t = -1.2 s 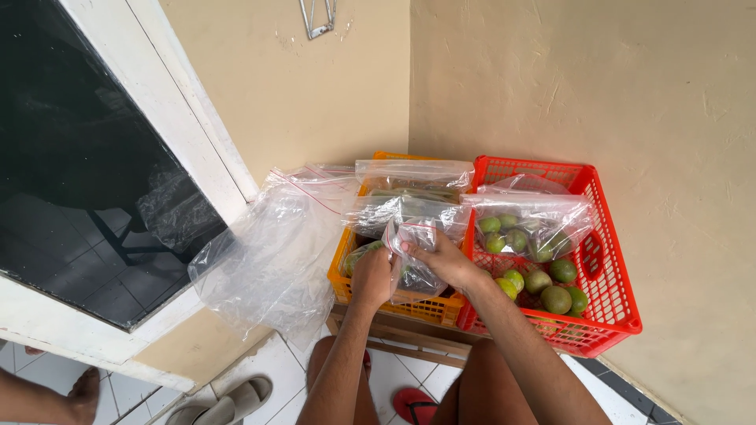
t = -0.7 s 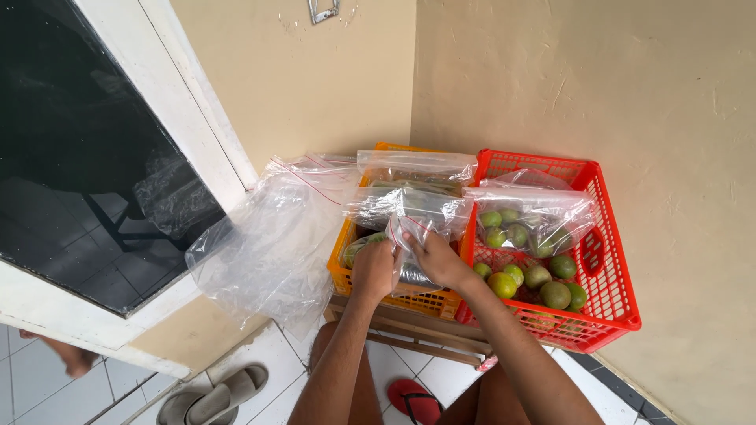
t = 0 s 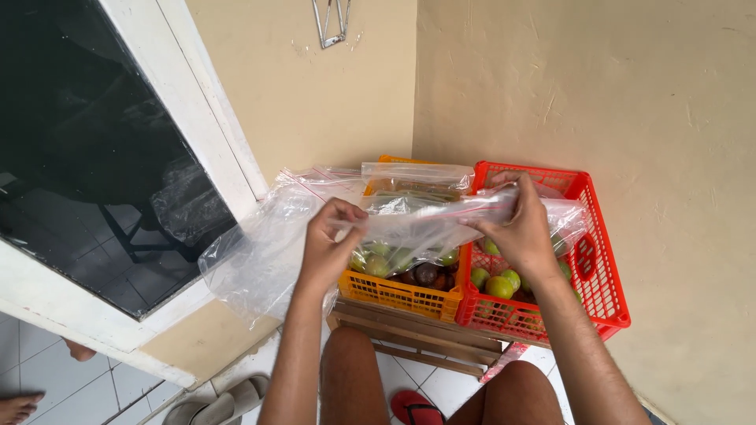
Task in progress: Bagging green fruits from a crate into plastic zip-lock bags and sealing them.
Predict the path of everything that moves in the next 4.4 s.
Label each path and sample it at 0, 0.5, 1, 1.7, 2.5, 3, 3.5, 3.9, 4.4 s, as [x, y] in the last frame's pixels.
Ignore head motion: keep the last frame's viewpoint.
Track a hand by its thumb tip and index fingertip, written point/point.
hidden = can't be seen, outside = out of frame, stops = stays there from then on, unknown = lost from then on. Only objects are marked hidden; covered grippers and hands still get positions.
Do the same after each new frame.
left hand: [367, 225]/[359, 222] [332, 210]/[336, 209] [434, 227]/[447, 217] [447, 228]/[454, 225] [441, 228]/[448, 224] [401, 228]/[404, 222] [316, 230]/[323, 228] [313, 222]/[299, 203] [323, 227]/[327, 222]
right hand: [463, 221]/[494, 180] [495, 211]/[491, 203] [468, 216]/[467, 211] [467, 231]/[466, 221] [481, 227]/[486, 224] [494, 218]/[492, 214] [514, 205]/[496, 211] [507, 198]/[512, 194] [497, 202]/[497, 199]

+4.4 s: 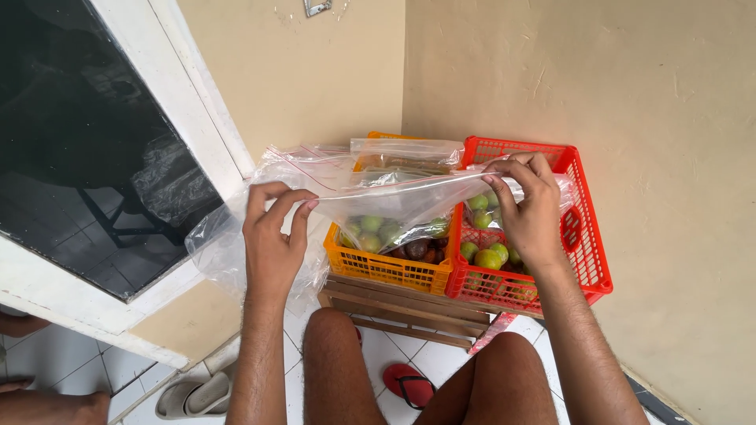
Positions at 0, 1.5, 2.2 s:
left hand: [311, 200]/[315, 196] [324, 209]/[324, 205] [342, 221]/[332, 206]
right hand: [486, 174]/[486, 170] [458, 188]/[455, 180] [451, 203]/[452, 180]

